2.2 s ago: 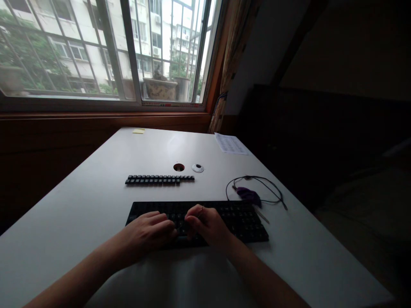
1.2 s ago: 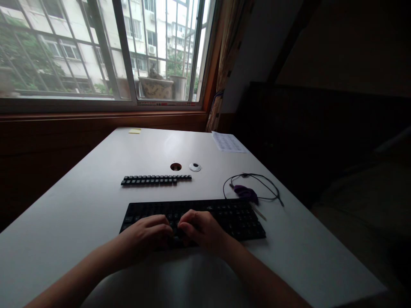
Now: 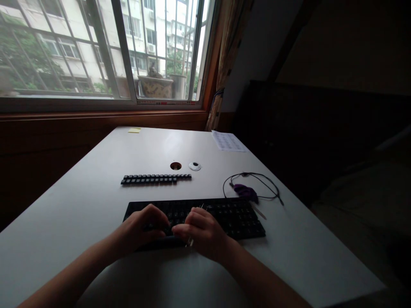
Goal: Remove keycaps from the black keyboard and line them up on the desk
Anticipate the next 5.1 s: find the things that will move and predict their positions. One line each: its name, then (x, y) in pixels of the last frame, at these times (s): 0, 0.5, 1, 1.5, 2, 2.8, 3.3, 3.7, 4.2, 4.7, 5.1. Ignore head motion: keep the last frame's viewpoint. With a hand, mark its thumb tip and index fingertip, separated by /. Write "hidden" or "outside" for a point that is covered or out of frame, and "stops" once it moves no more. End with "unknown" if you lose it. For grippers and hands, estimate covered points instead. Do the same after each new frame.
wire keycap puller: (196, 227) (194, 226) (191, 213) (189, 183) (190, 183) (187, 188) (187, 188) (187, 187) (199, 176) (220, 196) (224, 197)
small black keycap: (170, 231) (169, 233) (179, 209) (183, 184) (181, 184) (177, 180) stops
left hand: (163, 234)/(164, 223) (164, 235)/(164, 224) (160, 219)/(161, 215) (138, 193)/(137, 191) (138, 194)/(139, 193) (141, 196)/(141, 197) (141, 197)/(142, 195) (140, 197)/(143, 195) (142, 199)/(143, 200) (144, 202)/(144, 205) (144, 202)/(145, 204)
right hand: (179, 233)/(175, 232) (175, 235)/(171, 231) (185, 209)/(181, 206) (184, 185)/(183, 183) (186, 183)/(183, 180) (185, 186)/(180, 180) (185, 187)/(180, 179) (186, 187)/(180, 179) (198, 166)/(195, 174) (220, 182)/(225, 199) (226, 181)/(228, 198)

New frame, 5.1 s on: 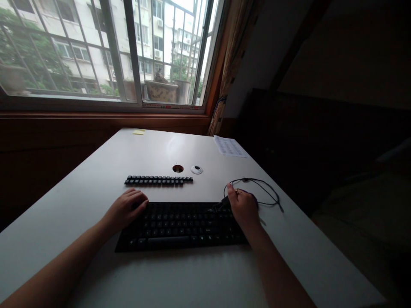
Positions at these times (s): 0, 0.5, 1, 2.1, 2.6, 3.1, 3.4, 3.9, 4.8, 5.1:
wire keycap puller: (225, 201) (221, 201) (217, 200) (219, 198) (221, 199) (218, 199) (219, 198) (217, 200) (219, 197) (216, 200)
right hand: (227, 185)/(229, 202) (224, 186)/(226, 205) (211, 192)/(216, 206) (215, 191)/(217, 203) (217, 191)/(217, 204) (210, 195)/(214, 206) (212, 195)/(213, 207) (210, 198)/(214, 208) (212, 196)/(212, 206) (203, 196)/(208, 211)

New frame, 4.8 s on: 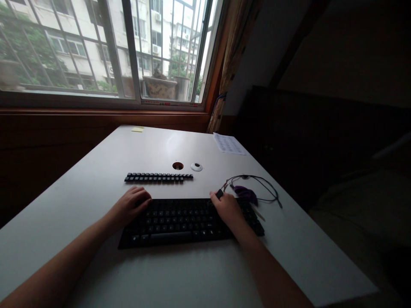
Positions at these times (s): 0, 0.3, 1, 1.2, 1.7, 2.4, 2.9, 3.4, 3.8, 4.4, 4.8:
wire keycap puller: (220, 194) (216, 197) (197, 210) (189, 209) (180, 215) (181, 219) (179, 223) (176, 227) (177, 225) (180, 222) (180, 226)
wide black keycap: hidden (201, 205) (175, 220) (171, 218) (172, 218) (175, 222) hidden hidden hidden hidden (174, 231)
left hand: (151, 200)/(150, 203) (152, 201)/(153, 202) (176, 222)/(178, 216) (171, 220)/(174, 214) (169, 222)/(173, 218) (171, 225)/(177, 223) (170, 229)/(176, 225) (169, 240)/(174, 236) (169, 234)/(173, 227) (170, 229)/(174, 224) (169, 232)/(175, 228)
right hand: (212, 193)/(212, 203) (204, 193)/(208, 207) (181, 213)/(184, 222) (194, 200)/(193, 203) (182, 216)/(177, 214) (185, 214)/(181, 219) (185, 218)/(181, 222) (183, 228)/(178, 232) (184, 223)/(178, 226) (180, 228)/(178, 223) (181, 227)/(180, 229)

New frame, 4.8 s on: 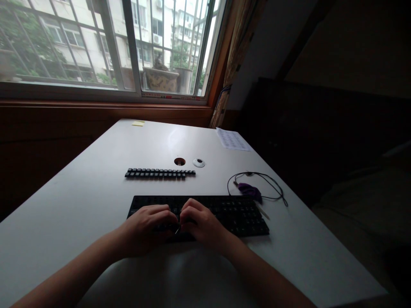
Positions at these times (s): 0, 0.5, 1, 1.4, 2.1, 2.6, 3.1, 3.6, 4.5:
wire keycap puller: (182, 224) (184, 220) (188, 217) (188, 219) (188, 214) (190, 216) (198, 211) (194, 219) (206, 183)
wide black keycap: (175, 228) (175, 222) (175, 218) (174, 216) (172, 212) (173, 213) (185, 208) (176, 214) (194, 181)
left hand: (171, 230)/(177, 226) (174, 222)/(177, 219) (174, 222)/(179, 216) (173, 219)/(176, 215) (168, 214)/(169, 206) (168, 212)/(167, 207) (164, 203)/(163, 198) (169, 221)/(167, 213) (150, 194)/(151, 193)
right hand: (183, 225)/(183, 227) (180, 221)/(183, 218) (180, 222)/(180, 216) (181, 224)/(178, 217) (180, 221)/(178, 212) (179, 223)/(181, 214) (189, 214)/(191, 207) (182, 220)/(181, 210) (198, 183)/(198, 180)

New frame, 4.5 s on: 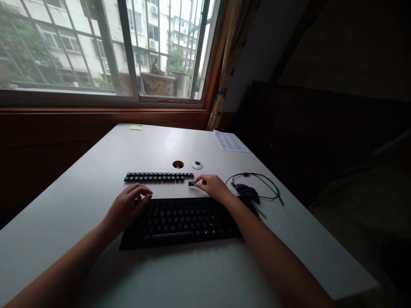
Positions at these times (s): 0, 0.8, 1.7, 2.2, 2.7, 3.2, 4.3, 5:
wire keycap puller: (204, 185) (201, 189) (198, 188) (198, 188) (198, 189) (193, 189) (183, 220) (224, 205)
left hand: (150, 197)/(151, 196) (150, 197)/(151, 197) (150, 198)/(152, 198) (150, 198)/(152, 198) (150, 198)/(152, 198) (151, 199)/(154, 197) (163, 214)/(166, 217) (167, 223)/(173, 218)
right hand: (196, 185)/(196, 183) (197, 188)/(192, 184) (194, 189)/(188, 179) (194, 189)/(188, 179) (193, 188)/(188, 177) (191, 189)/(187, 189) (190, 225)/(189, 217) (227, 196)/(225, 204)

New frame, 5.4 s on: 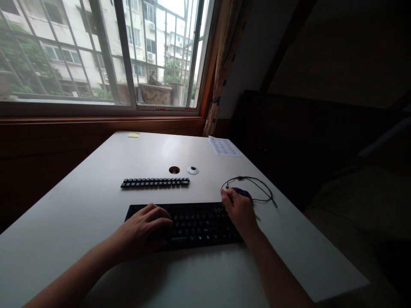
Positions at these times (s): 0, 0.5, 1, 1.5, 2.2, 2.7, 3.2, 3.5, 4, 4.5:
wire keycap puller: (225, 203) (227, 202) (227, 203) (206, 212) (190, 220) (188, 220) (186, 223) (186, 223) (188, 220) (209, 227)
small black keycap: (216, 213) (217, 212) (217, 210) (190, 217) (175, 222) (173, 222) (171, 223) (169, 220) (173, 216) (174, 223)
left hand: (164, 239)/(174, 225) (162, 244)/(175, 223) (162, 244)/(175, 224) (167, 228)/(174, 219) (171, 228)/(174, 218) (170, 228)/(170, 217) (172, 226)/(167, 220) (171, 225)/(167, 216) (170, 221)/(172, 218) (170, 226)/(170, 221)
right hand: (222, 192)/(224, 200) (224, 194)/(221, 204) (229, 191)/(225, 201) (209, 202)/(203, 208) (194, 216)/(188, 216) (193, 216)/(187, 217) (188, 224)/(183, 221) (186, 225)/(182, 220) (189, 221)/(185, 217) (199, 220)/(196, 224)

